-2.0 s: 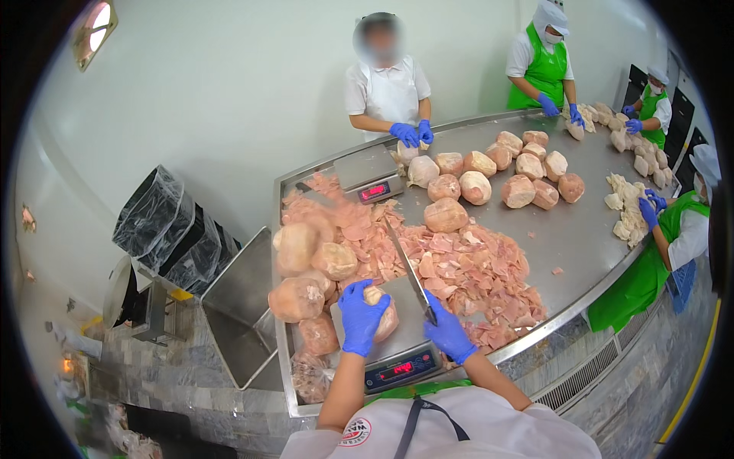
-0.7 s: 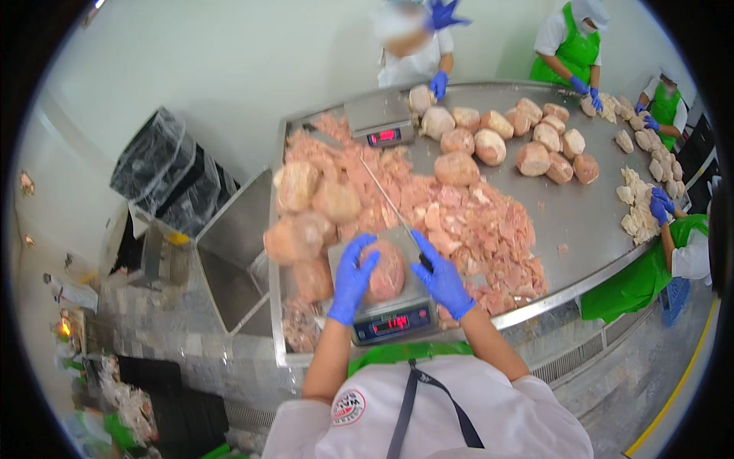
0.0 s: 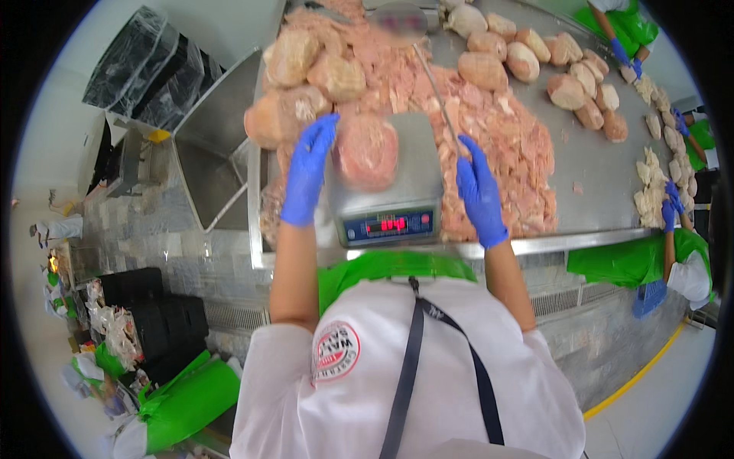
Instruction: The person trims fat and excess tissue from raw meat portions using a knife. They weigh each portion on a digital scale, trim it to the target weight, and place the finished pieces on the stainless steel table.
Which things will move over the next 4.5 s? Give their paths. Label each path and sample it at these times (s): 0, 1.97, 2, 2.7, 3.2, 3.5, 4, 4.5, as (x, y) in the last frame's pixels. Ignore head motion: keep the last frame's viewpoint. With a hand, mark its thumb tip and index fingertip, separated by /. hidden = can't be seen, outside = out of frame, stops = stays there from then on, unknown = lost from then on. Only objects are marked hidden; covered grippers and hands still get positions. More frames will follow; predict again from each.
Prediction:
large knife with black handle: (439, 101) (336, 144) (341, 145) (360, 135) (366, 147) (344, 135) (343, 120) (351, 116)
round pink meat portion: (367, 150) (378, 157) (379, 158) (375, 148) (390, 143) (389, 148) (385, 158) (392, 166)
left hand: (332, 134)/(337, 123) (384, 173)/(376, 120) (386, 173)/(378, 120) (385, 167)/(358, 122) (384, 172)/(379, 114) (385, 175)/(383, 118) (380, 177)/(386, 120) (379, 185)/(395, 133)
right hand: (459, 162)/(463, 140) (394, 176)/(402, 130) (399, 177)/(404, 131) (414, 186)/(418, 149) (425, 181)/(434, 140) (406, 168)/(414, 129) (395, 154)/(403, 121) (407, 157)/(405, 123)

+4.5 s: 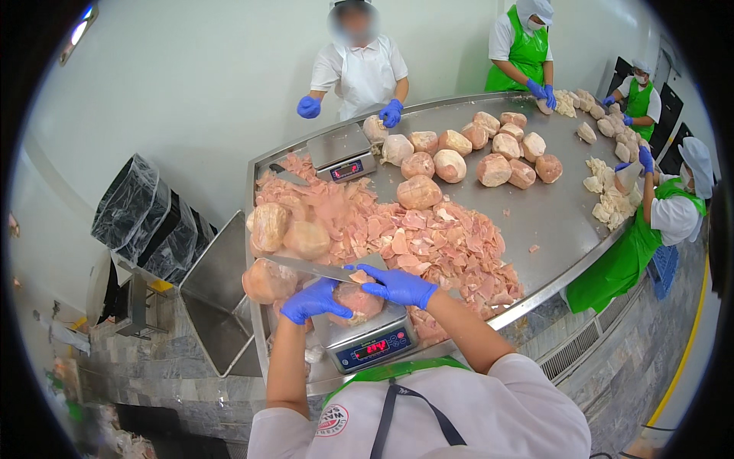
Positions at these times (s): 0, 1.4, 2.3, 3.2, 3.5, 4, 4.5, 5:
large knife with black handle: (318, 270) (361, 251) (411, 245) (331, 255) (358, 242) (376, 236) (407, 272) (414, 273)
round pink meat portion: (358, 299) (359, 296) (356, 294) (363, 300) (366, 308) (278, 329) (230, 324) hidden
left hand: (351, 316)/(355, 273) (362, 308)/(347, 267) (319, 282)/(309, 268) (366, 301)/(350, 271) (359, 303)/(340, 296) (297, 326)/(272, 315) (212, 336)/(220, 330) (216, 328)/(215, 318)
right hand: (366, 290)/(360, 263) (397, 285)/(400, 262) (423, 278)/(436, 260) (373, 286)/(372, 259) (374, 290)/(387, 259) (397, 293)/(419, 254) (422, 315)/(439, 279) (499, 236)/(523, 232)

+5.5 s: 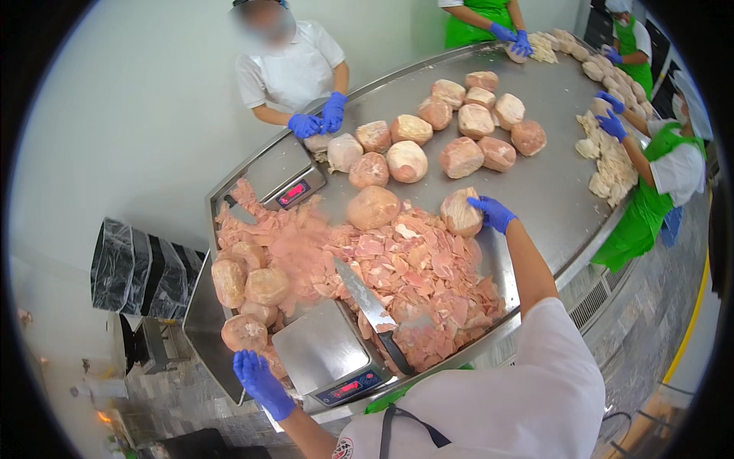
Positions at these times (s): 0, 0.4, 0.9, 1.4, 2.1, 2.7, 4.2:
meat portion with white fat cap: (461, 212) (460, 223) (321, 352) (321, 347) (321, 347) (266, 389) (266, 369)
left hand: (246, 361)/(238, 353) (284, 345)/(276, 335) (315, 352)/(297, 340) (278, 355)/(266, 344) (292, 370)/(287, 356) (249, 400)/(253, 382) (245, 377)/(246, 372)
right hand: (468, 200)/(466, 201) (459, 223)/(478, 204) (326, 352)/(332, 319) (350, 305)/(350, 286) (328, 322)/(329, 307) (289, 354)/(280, 333) (381, 212)/(387, 190)

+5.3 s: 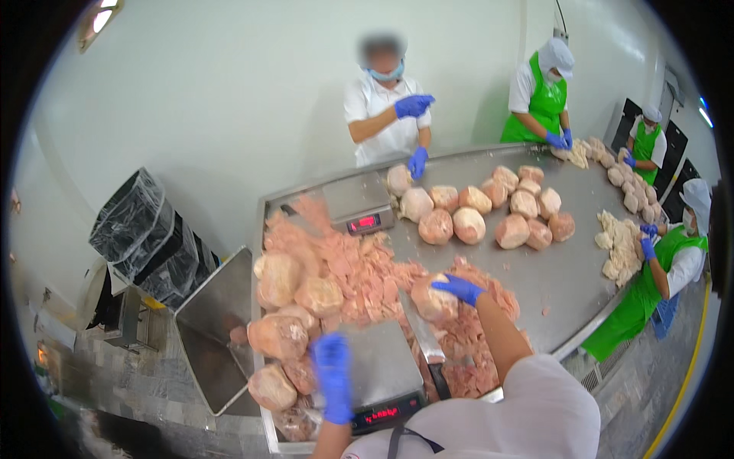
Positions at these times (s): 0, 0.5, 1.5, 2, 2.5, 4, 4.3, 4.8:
large knife with black handle: (425, 340) (425, 340) (425, 340) (425, 340) (424, 333) (361, 389) (347, 385) (346, 377)
large oval meat portion: (435, 297) (450, 317) (378, 357) (361, 367) (353, 365) (373, 362) stops
left hand: (340, 343)/(334, 333) (460, 340)/(434, 325) (368, 369)/(350, 348) (364, 377)/(333, 363) (311, 374)/(304, 360) (372, 377)/(346, 346) (379, 387)/(348, 348) (380, 385)/(347, 347)
right hand: (432, 286)/(431, 275) (456, 323)/(463, 301) (391, 372)/(393, 338) (419, 358)/(418, 338) (439, 378)/(445, 341) (412, 397)/(416, 356) (400, 392)/(403, 353) (397, 384)/(396, 347)

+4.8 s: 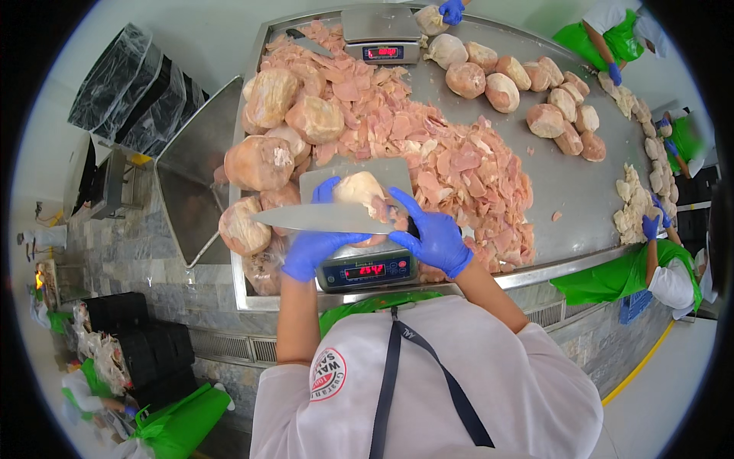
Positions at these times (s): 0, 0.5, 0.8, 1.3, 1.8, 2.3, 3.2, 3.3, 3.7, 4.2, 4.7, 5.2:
large knife with black handle: (330, 218) (328, 175) (364, 195) (336, 149) (460, 165) (462, 171) stops
large oval meat portion: (362, 202) (370, 221) (374, 220) (371, 215) (368, 210) (283, 223) hidden hidden hidden hidden (215, 182) (215, 182)
pink and white meat portion: (545, 120) (545, 120) (545, 120) (545, 120) (545, 120) (545, 120) (542, 122) (540, 123) (539, 134) (536, 187) (434, 198) (364, 207)
left hand: (370, 234)/(337, 180) (371, 239)/(345, 179) (387, 229)/(359, 179) (385, 218)/(362, 179) (350, 222)/(347, 209) (256, 230)/(279, 204) (195, 163)/(193, 145) (200, 160)/(197, 144) (261, 156)/(260, 139) (323, 207)/(323, 193) (383, 213)/(384, 194) (330, 197)/(317, 178)
right hand: (391, 237)/(398, 189) (386, 205)/(388, 167) (410, 225)/(406, 192) (382, 180)/(382, 154) (432, 202)/(456, 172) (358, 224)/(352, 187) (542, 135)/(551, 105) (542, 136)/(549, 105) (533, 142)/(548, 127) (545, 186)/(546, 181) (462, 196)/(440, 184) (386, 191)/(397, 170)

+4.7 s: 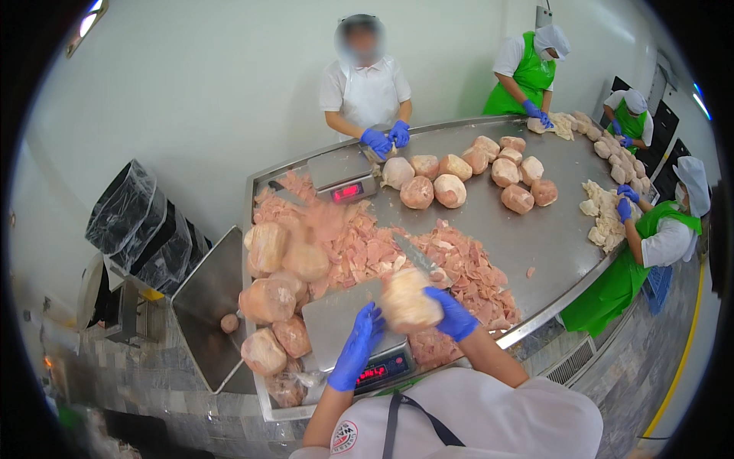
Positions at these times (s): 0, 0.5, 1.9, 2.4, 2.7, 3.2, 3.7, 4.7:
pink and white meat portion: (409, 299) (358, 322) (323, 332) (213, 314) hidden hidden hidden hidden
round pink meat portion: (416, 192) (416, 192) (416, 192) (416, 192) (419, 195) (410, 202) (399, 213) (358, 325)
left hand: (369, 321)/(370, 308) (330, 319)/(317, 306) (323, 331)/(316, 318) (199, 327)/(205, 317) (221, 329)/(221, 317) (233, 345)/(230, 334) (238, 342)/(233, 332) (357, 330)/(329, 313)
right hand: (430, 291)/(414, 288) (372, 306)/(378, 287) (340, 336)/(339, 301) (411, 222)/(421, 208) (414, 190)/(427, 183) (408, 204)/(414, 187) (409, 206)/(400, 206) (430, 308)/(441, 273)

